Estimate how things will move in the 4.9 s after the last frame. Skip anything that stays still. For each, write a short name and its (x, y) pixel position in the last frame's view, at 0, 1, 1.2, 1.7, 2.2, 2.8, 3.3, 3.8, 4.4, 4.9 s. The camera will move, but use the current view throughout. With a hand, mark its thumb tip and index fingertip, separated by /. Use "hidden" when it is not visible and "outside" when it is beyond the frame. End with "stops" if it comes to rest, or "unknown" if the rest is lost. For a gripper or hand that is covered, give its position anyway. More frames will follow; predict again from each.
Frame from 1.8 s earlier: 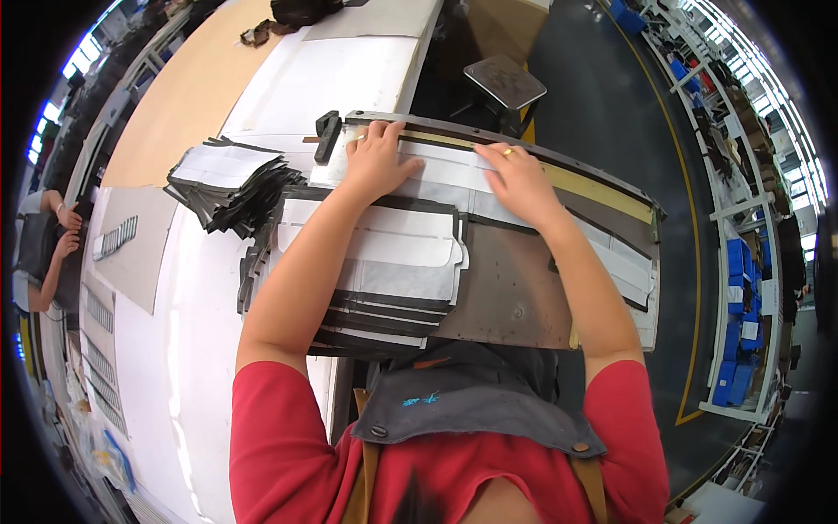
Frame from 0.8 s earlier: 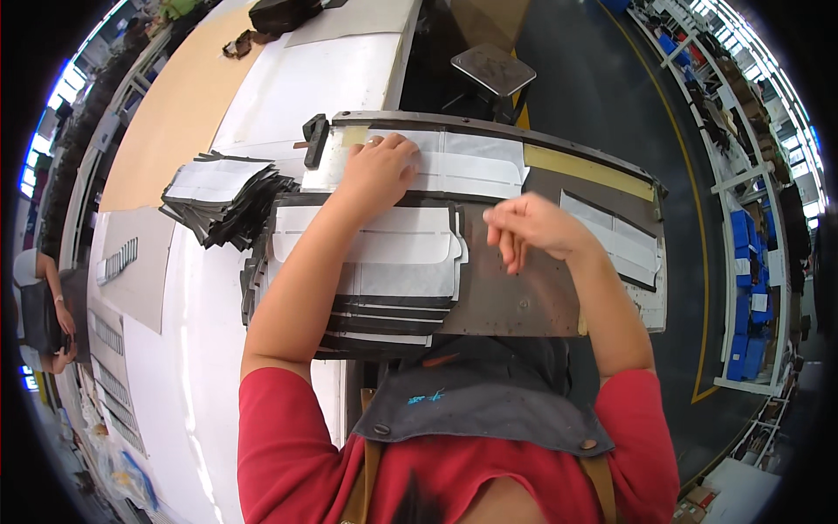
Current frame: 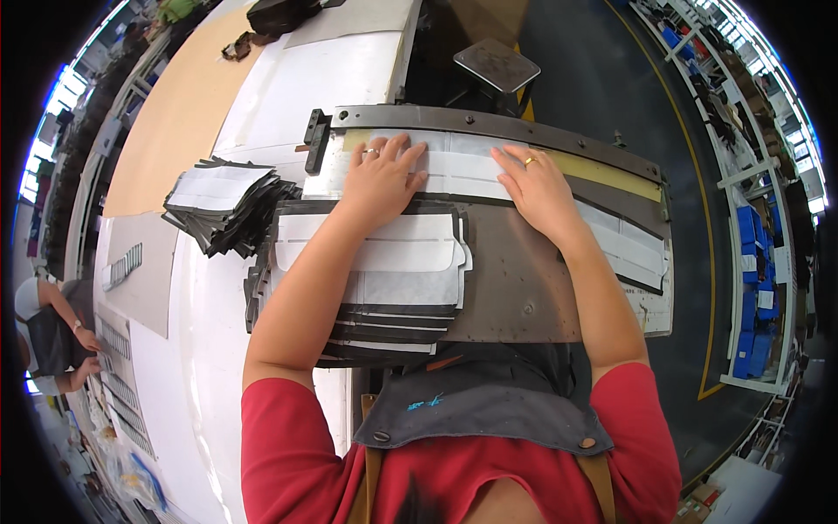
white-backed panel with black edges: (452, 168) (440, 168) (438, 171) (443, 169) (621, 224) (623, 255) stops
white-backed panel with black edges: (373, 258) (373, 258) (373, 258) (373, 258) (373, 258) (367, 255) (402, 202) (437, 176) (446, 170) (448, 175)
left hand: (418, 173)/(419, 144) (404, 155)/(387, 131) (402, 155)/(385, 131) (406, 169)/(390, 162) (393, 234)/(402, 208) (404, 216)/(407, 205) (382, 181)/(385, 160) (385, 169)/(388, 144) (394, 159)/(396, 137) (389, 165)/(391, 148)
right hand: (502, 176)/(497, 151) (494, 151)/(489, 141) (546, 152)/(549, 152) (519, 161)/(533, 171) (694, 232)/(690, 236) (444, 227)/(460, 203) (474, 160)/(475, 137) (496, 179)/(494, 158) stops

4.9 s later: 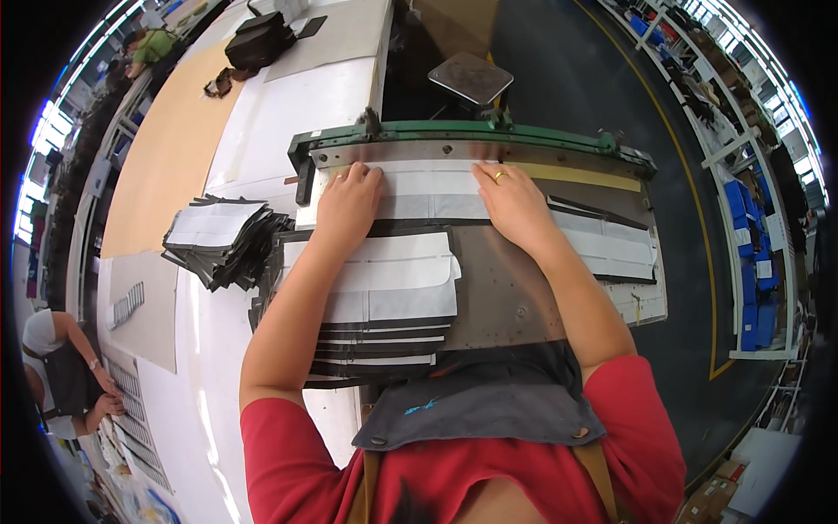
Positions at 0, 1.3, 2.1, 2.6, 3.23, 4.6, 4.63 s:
white-backed panel with black edges: (431, 194) (427, 195) (451, 131) (428, 187) (424, 185) (414, 192) (415, 193)
left hand: (375, 189)/(376, 173) (371, 185)/(380, 163) (367, 151)/(358, 118) (393, 196)/(399, 173) (396, 196)/(401, 171) (377, 180)/(371, 157) (375, 180)/(370, 157)
right hand: (484, 191)/(477, 168) (482, 173)/(483, 162) (471, 152)/(469, 154) (468, 193)/(461, 172) (471, 190)/(464, 167) (512, 166)/(518, 167) (512, 164)/(520, 168)

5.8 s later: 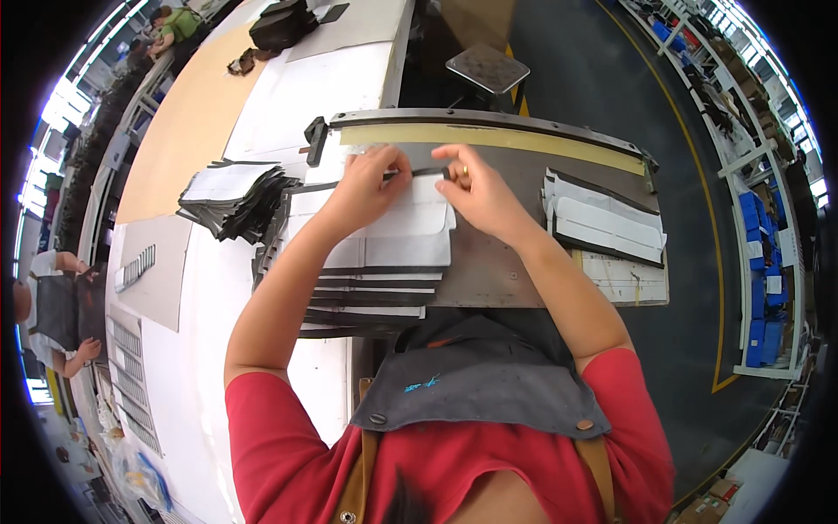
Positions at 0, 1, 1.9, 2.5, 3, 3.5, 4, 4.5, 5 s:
white-backed panel with black edges: (373, 223) (447, 155) (447, 162) (429, 162) (447, 165) (432, 160) (423, 158) (437, 155) (439, 157)
left hand: (400, 179)/(399, 170) (400, 158)/(398, 134) (397, 158)/(393, 138) (391, 155)/(384, 131) (391, 155)/(395, 131) (381, 129)/(370, 105) (389, 140)/(391, 133) (407, 166)/(409, 143) (409, 167)/(411, 142)
right hand: (444, 180)/(443, 156) (499, 160)/(497, 139) (498, 162)/(494, 145) (420, 145)/(418, 135) (501, 153)/(502, 141) (444, 135)/(452, 125) (438, 180)/(437, 200) (479, 159)/(473, 139) (479, 159)/(472, 141)

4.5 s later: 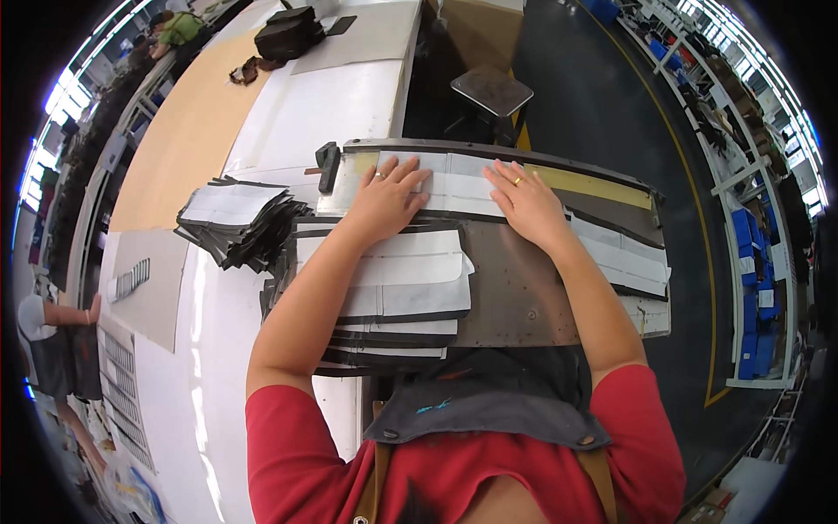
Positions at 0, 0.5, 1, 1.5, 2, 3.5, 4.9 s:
white-backed panel with black edges: (452, 185) (453, 188) (448, 185) (446, 187) (446, 188) (630, 264) (630, 264)
white-backed panel with black edges: (385, 275) (385, 275) (385, 275) (385, 275) (385, 275) (443, 198) (460, 192)
left hand: (422, 196)/(424, 172) (424, 198)/(427, 171) (422, 189)/(415, 160) (411, 179)/(398, 155) (408, 179)/(398, 154) (407, 193)/(411, 171) (413, 190)/(413, 166)
right hand: (495, 192)/(489, 171) (496, 193)/(489, 173) (425, 168)/(417, 153) (469, 168)/(468, 165) (537, 178)/(548, 182) (514, 166)/(516, 153) (511, 199)/(513, 176)

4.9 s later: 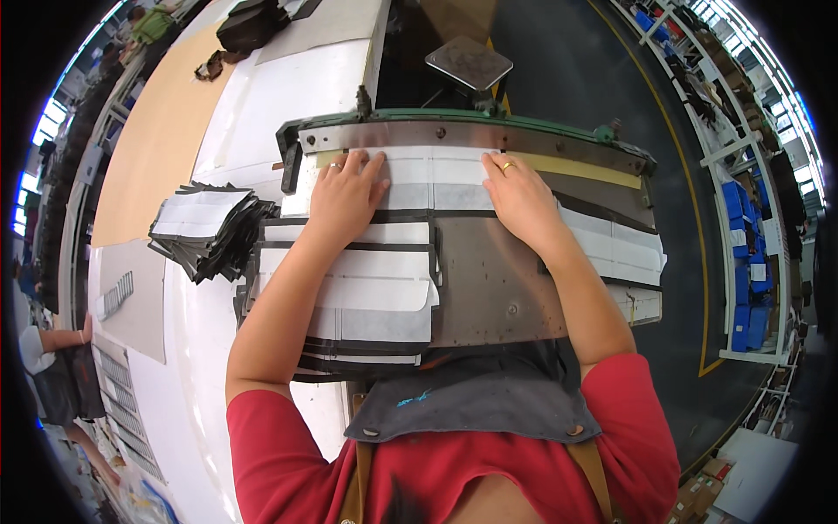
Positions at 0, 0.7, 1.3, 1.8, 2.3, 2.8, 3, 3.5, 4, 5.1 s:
white-backed panel with black edges: (431, 179) (421, 184) (427, 179) (426, 187) (486, 120) (443, 176) (446, 173) (446, 175) (440, 174) (438, 177)
left hand: (381, 181)/(379, 155) (371, 167)/(360, 135) (368, 168)/(367, 143) (358, 158)/(356, 133) (363, 124)/(363, 92) (409, 191)/(420, 168) (413, 188)/(425, 162) (416, 186)/(427, 162) (413, 186)/(410, 158) (379, 161)/(375, 146)
right hand: (488, 184)/(489, 158) (385, 151)/(377, 141) (454, 159)/(458, 143) (435, 165)/(440, 148) (484, 144)/(474, 154) (484, 184)/(480, 160) (489, 185)/(485, 159) (491, 181)/(486, 158) (408, 145)/(395, 136) (527, 164)/(538, 168)

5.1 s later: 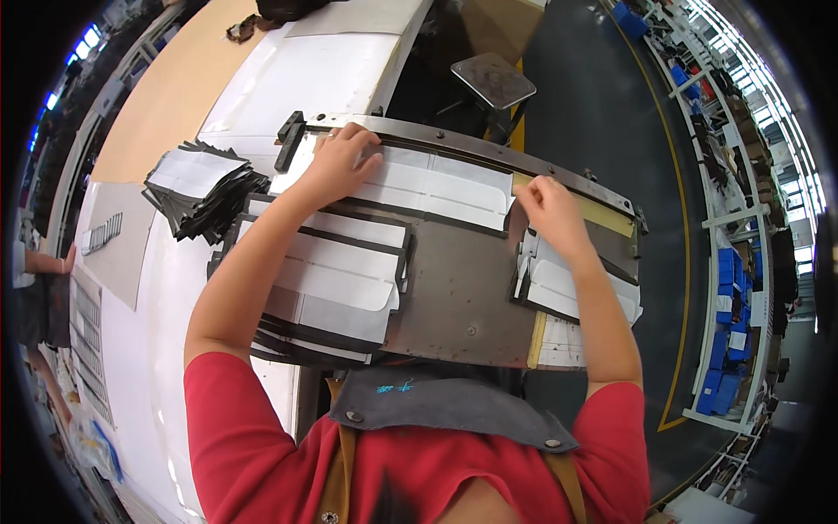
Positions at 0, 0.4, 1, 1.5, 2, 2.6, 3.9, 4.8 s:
white-backed panel with black edges: (429, 186) (440, 182) (491, 213) (511, 225) (542, 255) (635, 267) (583, 286) (583, 286)
left hand: (376, 158)/(376, 143) (371, 142)/(366, 122) (411, 137)/(414, 136) (405, 118)/(431, 136) (536, 228)/(533, 224) (532, 221)/(539, 161) (457, 346)/(475, 329) (459, 357)/(475, 331)
right hand: (521, 191)/(531, 197) (529, 198)/(538, 202) (589, 231)/(590, 243) (598, 249)/(597, 262) (572, 247)/(587, 230) (662, 269)/(658, 266) (603, 172)/(611, 188) (604, 180)/(606, 188)

